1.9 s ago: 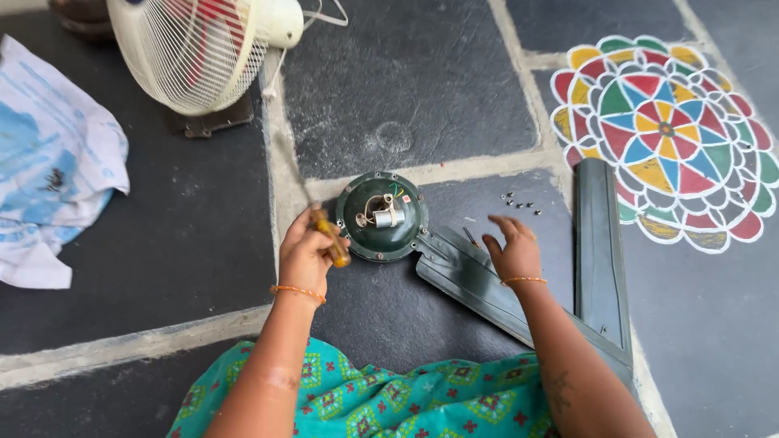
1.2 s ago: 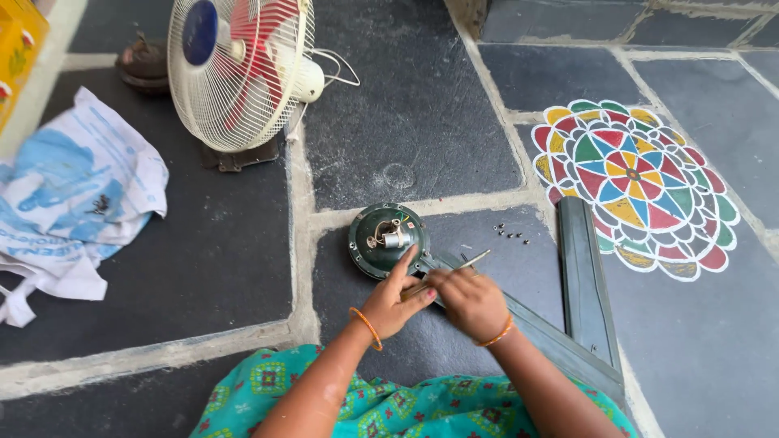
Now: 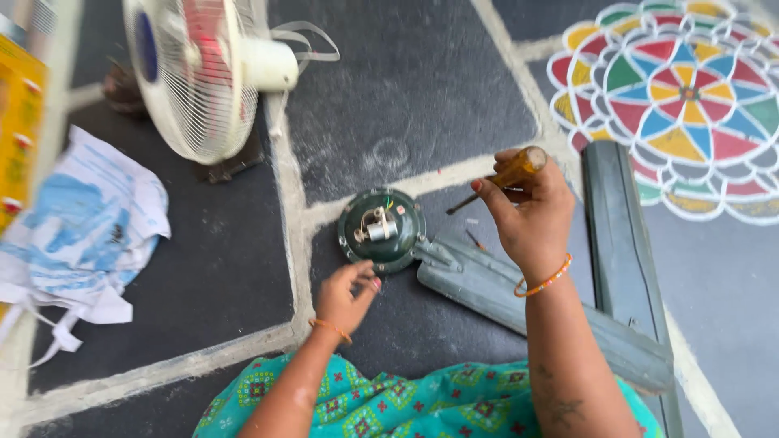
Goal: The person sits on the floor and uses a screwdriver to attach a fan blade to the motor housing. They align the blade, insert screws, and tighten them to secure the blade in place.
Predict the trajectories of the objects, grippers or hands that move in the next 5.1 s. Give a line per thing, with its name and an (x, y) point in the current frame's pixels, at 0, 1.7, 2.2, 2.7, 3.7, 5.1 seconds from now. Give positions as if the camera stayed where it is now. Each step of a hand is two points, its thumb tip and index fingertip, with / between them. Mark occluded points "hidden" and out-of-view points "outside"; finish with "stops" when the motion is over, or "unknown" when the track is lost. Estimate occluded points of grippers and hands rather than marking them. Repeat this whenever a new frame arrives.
yellow-handled screwdriver: (497, 180) (575, 173) (557, 172) (552, 189) (462, 197) (456, 204)
right hand: (478, 183)/(502, 160) (551, 169)/(591, 148) (533, 172)/(568, 151) (537, 189)/(564, 175) (452, 194)/(479, 170) (448, 202)/(493, 155)

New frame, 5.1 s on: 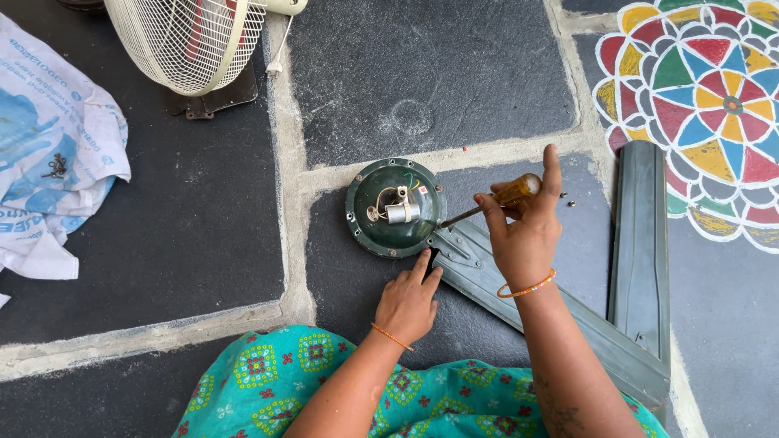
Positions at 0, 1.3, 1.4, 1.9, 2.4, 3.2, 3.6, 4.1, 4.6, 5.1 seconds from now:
right hand: (481, 197)/(548, 156) (500, 198)/(518, 182) (497, 195)/(513, 178) (492, 194)/(514, 186) (498, 196)/(511, 180) (501, 196)/(509, 178) (496, 195)/(512, 183) (502, 196)/(517, 180) (500, 197)/(515, 188) (500, 192)/(520, 192)

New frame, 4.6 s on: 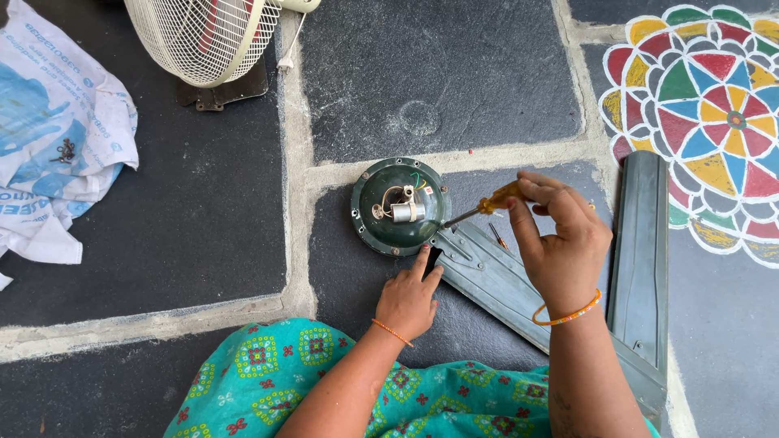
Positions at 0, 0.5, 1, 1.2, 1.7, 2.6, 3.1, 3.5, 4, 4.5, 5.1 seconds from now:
right hand: (510, 199)/(525, 191) (509, 193)/(530, 195) (519, 195)/(533, 190) (513, 197)/(527, 190) (517, 201)/(526, 175) (499, 202)/(518, 186) (504, 195)/(535, 201) (493, 209)/(505, 177) (496, 209)/(503, 180) (497, 216)/(506, 176) (501, 211)/(517, 188)

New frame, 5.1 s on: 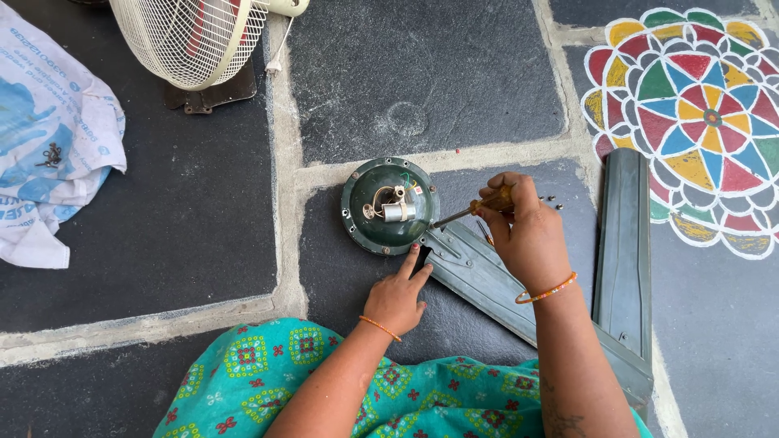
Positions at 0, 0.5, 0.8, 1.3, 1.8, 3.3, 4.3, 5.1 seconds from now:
yellow-handled screwdriver: (476, 207) (473, 212) (468, 206) (431, 209) (435, 214) (571, 181) (516, 202) (504, 205)
left hand: (423, 306)/(428, 265) (421, 306)/(428, 266) (422, 308)/(430, 267) (423, 304)/(430, 266) (423, 306)/(430, 268) (423, 303)/(432, 263) (423, 304)/(430, 266) (402, 259)/(390, 223)
right hand: (483, 208)/(497, 185) (482, 207)/(498, 187) (480, 191)/(512, 183) (470, 205)/(503, 175) (477, 219)/(490, 194) (576, 192)/(592, 196) (491, 240)/(499, 240) (469, 234)/(488, 211)

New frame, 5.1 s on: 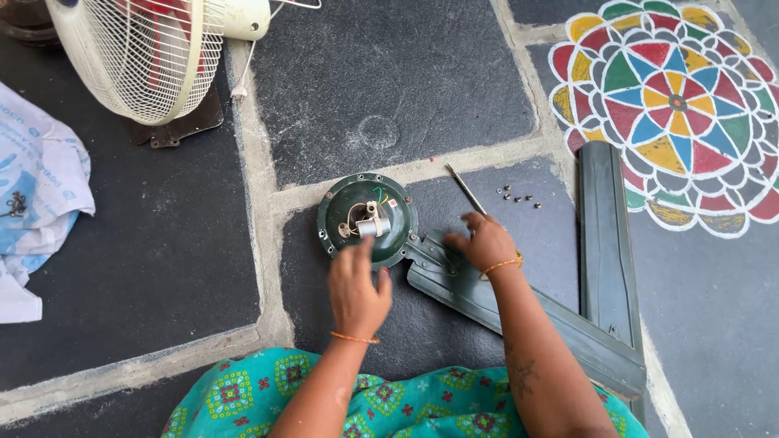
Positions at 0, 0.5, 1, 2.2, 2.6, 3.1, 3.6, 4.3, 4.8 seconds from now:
dark green fan motor housing with blade: (366, 221) (366, 222) (364, 222) (361, 225) (361, 224) (361, 225) (354, 219) (350, 220) (357, 219)
left hand: (382, 272)/(367, 237) (375, 277)/(328, 237) (372, 278)/(326, 239) (378, 295)/(333, 253) (384, 298)/(335, 255) (388, 303)/(340, 258) (388, 305)/(353, 262) (374, 250)/(358, 243) (329, 239)/(333, 236)
right hand: (448, 240)/(464, 215) (415, 300)/(420, 218) (415, 298)/(419, 217) (424, 251)/(430, 216) (427, 283)/(456, 270) (427, 272)/(456, 267) (428, 247)/(450, 207) (399, 238)/(414, 212) (411, 233)/(409, 223)

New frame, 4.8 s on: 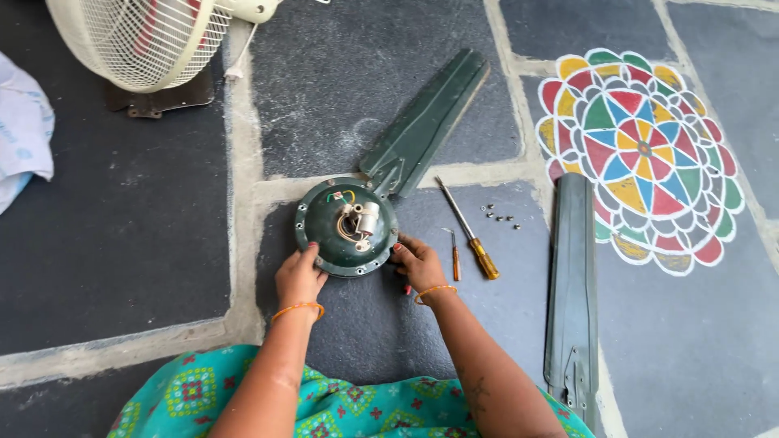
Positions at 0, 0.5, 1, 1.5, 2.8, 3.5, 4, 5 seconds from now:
dark green fan motor housing with blade: (346, 226) (353, 226) (357, 226) (348, 253) (358, 346) stops
left hand: (313, 244)/(316, 241) (317, 247)/(325, 255) (328, 256)/(332, 253) (324, 281)/(327, 279) outside/(491, 404) (486, 288)/(483, 286) (529, 318)/(536, 310) outside
right hand: (396, 245)/(394, 235) (397, 239)/(397, 234) (401, 239)/(404, 234) (393, 259)/(395, 253) (473, 296)/(478, 282) (479, 313)/(484, 296) (471, 299)/(474, 283) (482, 321)/(486, 301)

